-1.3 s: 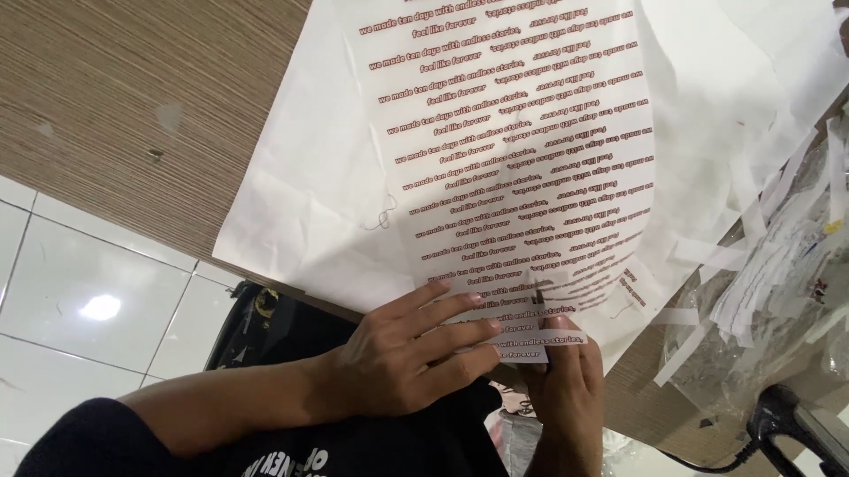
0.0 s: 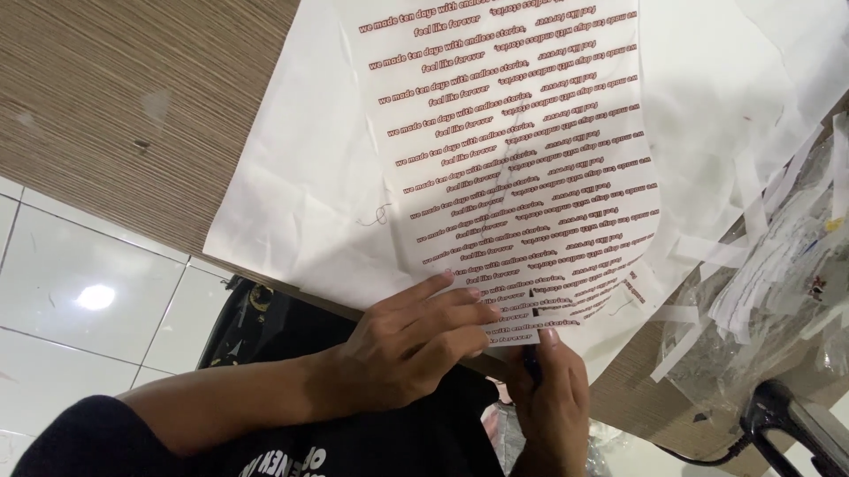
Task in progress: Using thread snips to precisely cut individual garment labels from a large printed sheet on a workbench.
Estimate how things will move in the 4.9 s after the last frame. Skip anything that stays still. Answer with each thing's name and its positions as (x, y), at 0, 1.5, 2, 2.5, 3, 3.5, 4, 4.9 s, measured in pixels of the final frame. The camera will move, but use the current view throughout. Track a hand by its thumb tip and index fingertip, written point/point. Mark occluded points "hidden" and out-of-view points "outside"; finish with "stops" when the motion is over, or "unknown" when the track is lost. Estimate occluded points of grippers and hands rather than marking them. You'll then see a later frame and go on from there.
translucent label sheet with red text: (511, 166) (503, 165) (508, 151) (578, 146) (597, 183) (550, 209) (556, 229) (536, 218)
blue-handled thread snips: (535, 334) (531, 307) (524, 310) (594, 330) (701, 339) (732, 306) (598, 317) (598, 293)
left hand: (484, 344)/(480, 343) (504, 366)/(502, 361) (493, 365)/(498, 356) (535, 317)/(543, 303) (544, 308)/(565, 290) (534, 332)/(546, 290) (556, 312)/(575, 278) (560, 320)/(580, 294)
right hand: (524, 357)/(550, 337) (540, 315)/(522, 345) (534, 312)/(509, 344) (621, 333)/(567, 335) (706, 358)/(659, 333) (739, 327)/(685, 296) (607, 331)/(564, 337) (602, 306)/(571, 343)

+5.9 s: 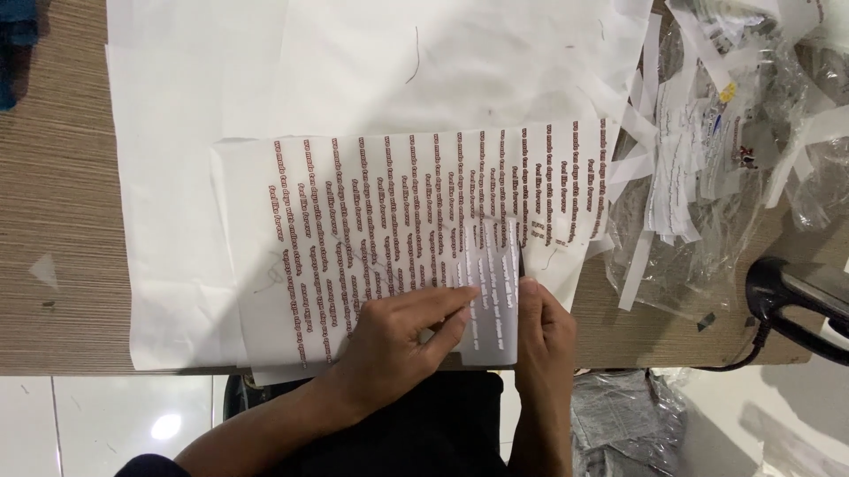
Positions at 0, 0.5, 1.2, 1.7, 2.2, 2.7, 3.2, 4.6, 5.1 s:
translucent label sheet with red text: (409, 245) (400, 243) (397, 244) (392, 245) (391, 243) (390, 245) (393, 253) (344, 213) (328, 194)
blue-handled thread snips: (521, 270) (519, 265) (518, 258) (517, 254) (518, 245) (519, 238) (526, 256) (556, 280) (493, 242)
left hand: (465, 318)/(475, 290) (460, 314)/(468, 285) (463, 320)/(472, 291) (463, 323)/(472, 294) (463, 325)/(473, 297) (463, 328)/(473, 298) (457, 339)/(470, 314) (436, 341)/(415, 264) (417, 308)/(408, 268)
right hand: (530, 281)/(517, 327) (528, 276)/(522, 325) (526, 267)/(524, 316) (525, 264)/(519, 311) (526, 254)/(526, 306) (527, 246)/(521, 297) (538, 271)/(517, 310) (540, 295)/(559, 266) (488, 255)/(501, 230)

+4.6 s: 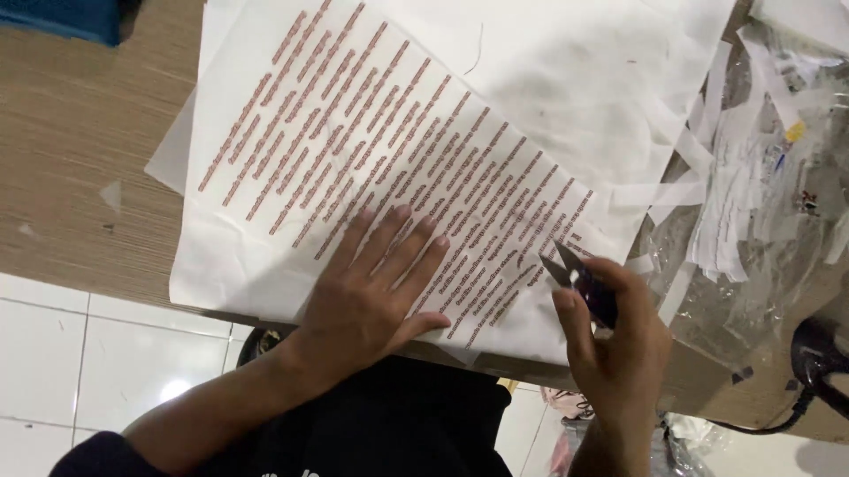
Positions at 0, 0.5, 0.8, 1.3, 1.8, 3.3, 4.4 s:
translucent label sheet with red text: (385, 186) (373, 165) (371, 159) (372, 160) (369, 157) (355, 169) (370, 165)
blue-handled thread snips: (584, 284) (524, 238) (528, 242) (516, 237) (508, 237) (465, 239) (478, 220)
left hand: (452, 327)/(444, 244) (439, 289)/(437, 246) (435, 290)/(434, 249) (436, 295)/(433, 254) (432, 296)/(432, 254) (363, 321)/(370, 308) (403, 321)/(400, 303)
right hand: (565, 296)/(589, 270) (518, 250)/(535, 228) (524, 251)/(537, 231) (511, 243)/(524, 231) (509, 242)/(520, 230) (477, 238)/(469, 220) (481, 213)/(478, 206)

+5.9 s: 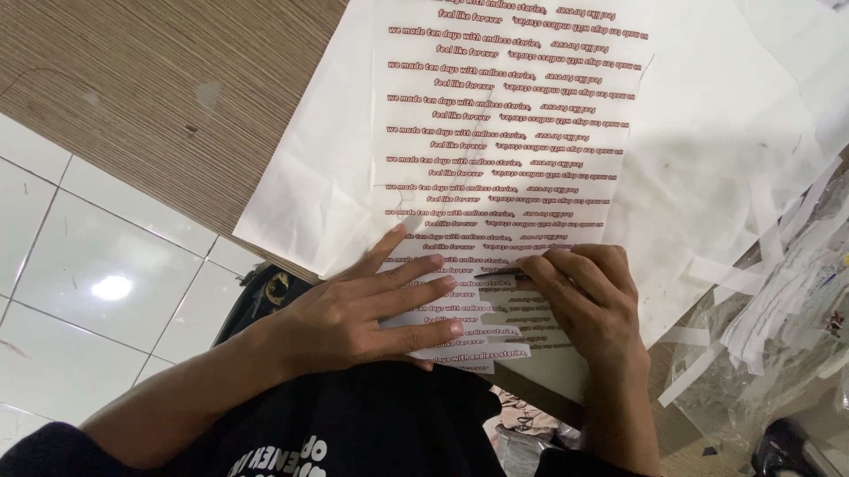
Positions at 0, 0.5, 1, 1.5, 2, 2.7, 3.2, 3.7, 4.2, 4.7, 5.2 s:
translucent label sheet with red text: (497, 172) (478, 203) (475, 208) (479, 206) (481, 205) (482, 206) (478, 200) (480, 198) (481, 196) (491, 217) (487, 228)
blue-handled thread snips: (515, 272) (538, 328) (486, 385) (489, 375) (489, 354) (494, 336) (495, 320) (495, 313) (512, 356) (470, 401) (467, 394)
left hand: (438, 365)/(459, 330) (422, 375)/(445, 353) (419, 404)/(444, 360) (425, 405)/(447, 362) (427, 406)/(451, 365) (439, 409)/(465, 365) (456, 410)/(479, 359) (459, 406)/(482, 353) (461, 408)/(485, 352) (457, 374)/(476, 322) (451, 367)/(475, 330)
right hand: (523, 272)/(528, 261) (530, 330)/(553, 323) (485, 369)/(492, 374) (482, 365)/(494, 367) (488, 352)/(505, 356) (478, 347)/(506, 350) (482, 342)/(505, 358) (478, 338)/(505, 336) (514, 388)/(517, 374) (495, 393)/(466, 382) (488, 386)/(456, 386)

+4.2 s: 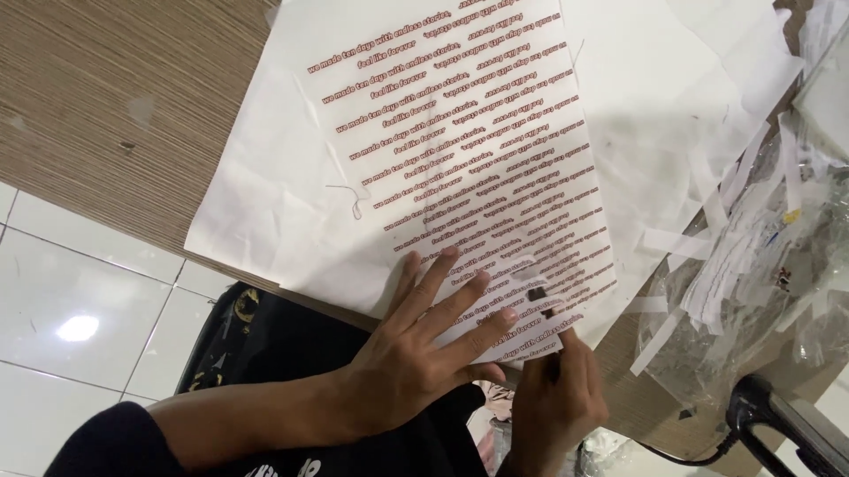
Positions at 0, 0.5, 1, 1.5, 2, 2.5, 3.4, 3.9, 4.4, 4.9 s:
translucent label sheet with red text: (464, 172) (479, 189) (479, 200) (472, 217) (481, 223) (483, 256) (500, 271) (518, 259) (503, 252) (496, 251)
blue-handled thread snips: (544, 311) (518, 366) (513, 360) (578, 424) (517, 385) (555, 380) (546, 367) (550, 345) (542, 331) (539, 329)
left hand: (509, 374)/(514, 316) (494, 344)/(498, 291) (486, 339)/(499, 299) (515, 466)/(523, 364) (445, 292)/(432, 217) (543, 260)/(580, 193) (566, 272)/(579, 235) (589, 262)/(598, 254) (588, 254)/(601, 239) (583, 251)/(598, 240)
right hand: (555, 340)/(554, 327) (539, 351)/(509, 349) (531, 347)/(500, 356) (616, 415)/(587, 399) (541, 370)/(490, 358) (583, 372)/(530, 356) (568, 357)/(512, 349) (559, 356)/(523, 351) (546, 348)/(532, 335) (540, 343)/(528, 336)

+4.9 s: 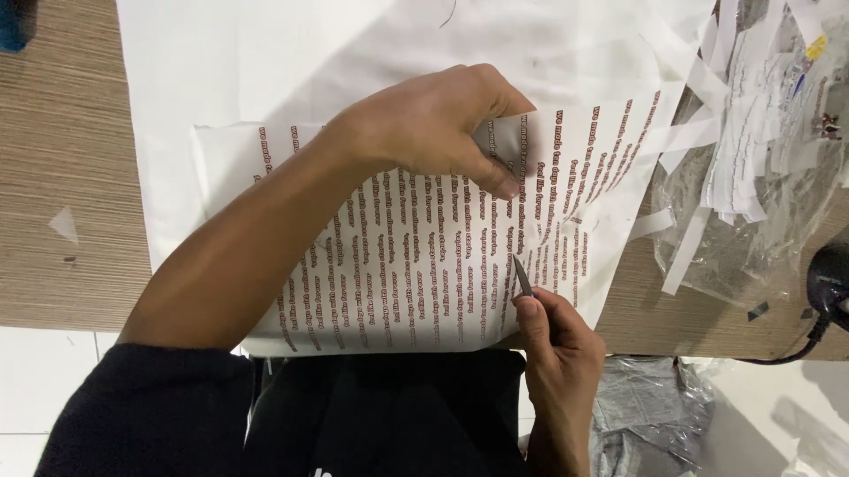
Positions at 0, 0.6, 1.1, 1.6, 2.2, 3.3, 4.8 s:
blue-handled thread snips: (525, 286) (523, 280) (532, 289) (524, 282) (522, 271) (523, 257) (526, 252)
right hand: (527, 302)/(519, 296) (529, 297)/(511, 302) (548, 305)/(510, 319) (529, 303)/(517, 292) (531, 289)/(502, 303) (533, 274)/(503, 295) (536, 270)/(506, 298)

